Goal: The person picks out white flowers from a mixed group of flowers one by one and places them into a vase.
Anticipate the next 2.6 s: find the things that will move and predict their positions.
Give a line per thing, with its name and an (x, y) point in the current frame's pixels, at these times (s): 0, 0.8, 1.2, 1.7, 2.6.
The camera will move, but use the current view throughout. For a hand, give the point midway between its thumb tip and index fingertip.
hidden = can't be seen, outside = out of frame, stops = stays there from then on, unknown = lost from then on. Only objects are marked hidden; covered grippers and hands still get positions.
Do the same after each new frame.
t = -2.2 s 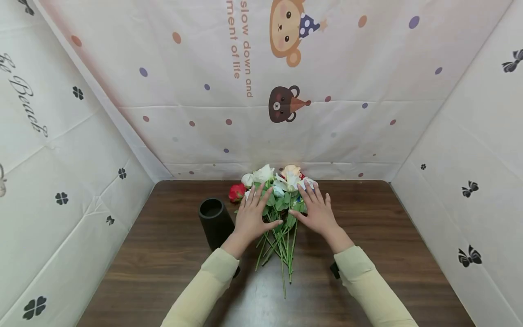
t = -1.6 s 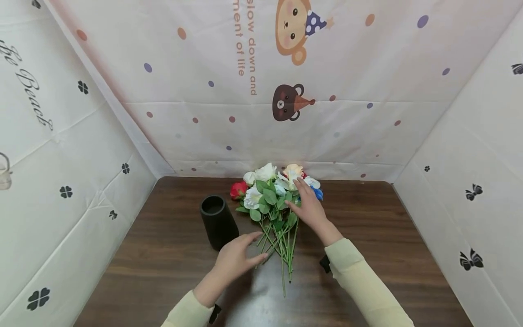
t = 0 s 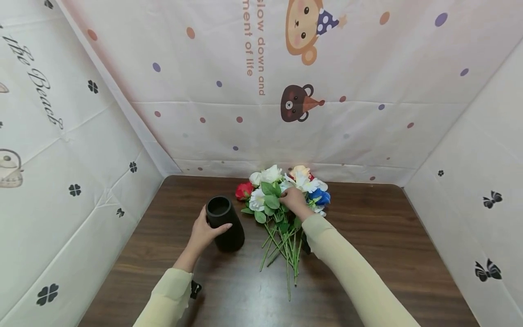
cream-white rose: (271, 175) (277, 168) (286, 156) (293, 145) (295, 137)
right hand: (284, 203) (287, 195) (292, 185) (297, 176) (299, 169)

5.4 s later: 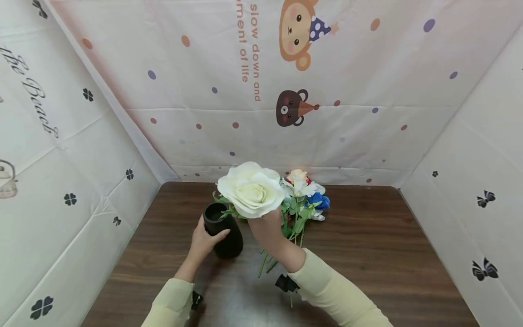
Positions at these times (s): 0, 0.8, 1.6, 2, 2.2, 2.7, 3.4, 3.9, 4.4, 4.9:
cream-white rose: (251, 190) (216, 190) (217, 178) (214, 182) (214, 183) (218, 178) stops
right hand: (244, 198) (224, 205) (223, 202) (223, 207) (224, 209) (227, 206) (290, 193) (314, 222) (309, 228) (310, 223)

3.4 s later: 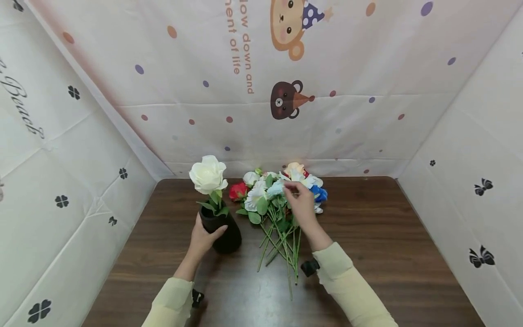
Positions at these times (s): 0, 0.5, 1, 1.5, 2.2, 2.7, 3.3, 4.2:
white rose: (315, 182) (315, 182) (315, 182) (316, 182) (315, 176) (322, 169) (332, 150) (313, 129)
right hand: (286, 188) (311, 216) (306, 223) (308, 217) (307, 215) (319, 210) (328, 194) (312, 183)

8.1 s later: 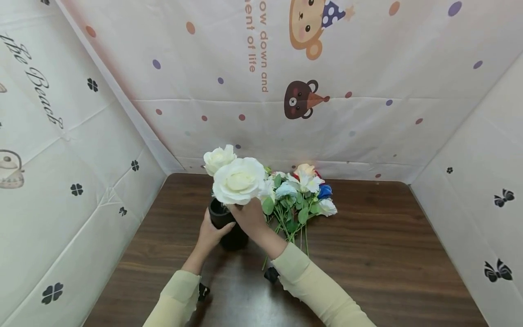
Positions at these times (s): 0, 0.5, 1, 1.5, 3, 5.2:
white rose: (239, 181) (237, 181) (247, 184) stops
white ruffled iris: (267, 190) (267, 190) hidden hidden hidden (331, 197)
right hand: (228, 198) (227, 198) (243, 203) (272, 212) (286, 214) (291, 192)

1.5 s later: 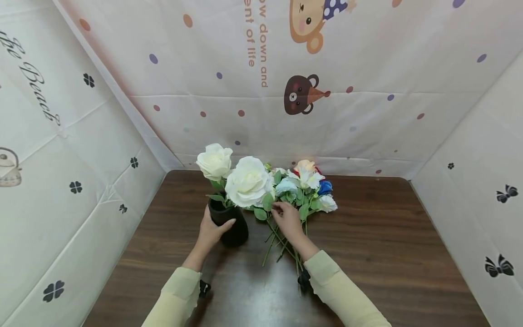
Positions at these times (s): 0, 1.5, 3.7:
right hand: (272, 209) (287, 211) (291, 190)

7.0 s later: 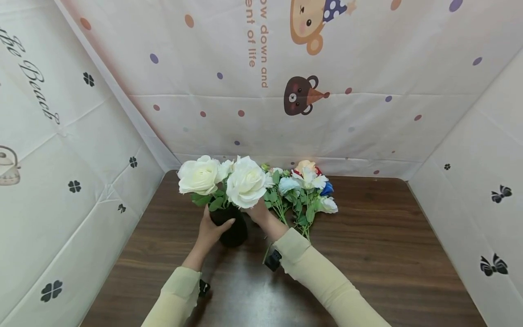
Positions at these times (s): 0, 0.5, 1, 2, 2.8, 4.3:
white peony spray with bud: (275, 173) (275, 173) (275, 173) (272, 167) (284, 144) hidden

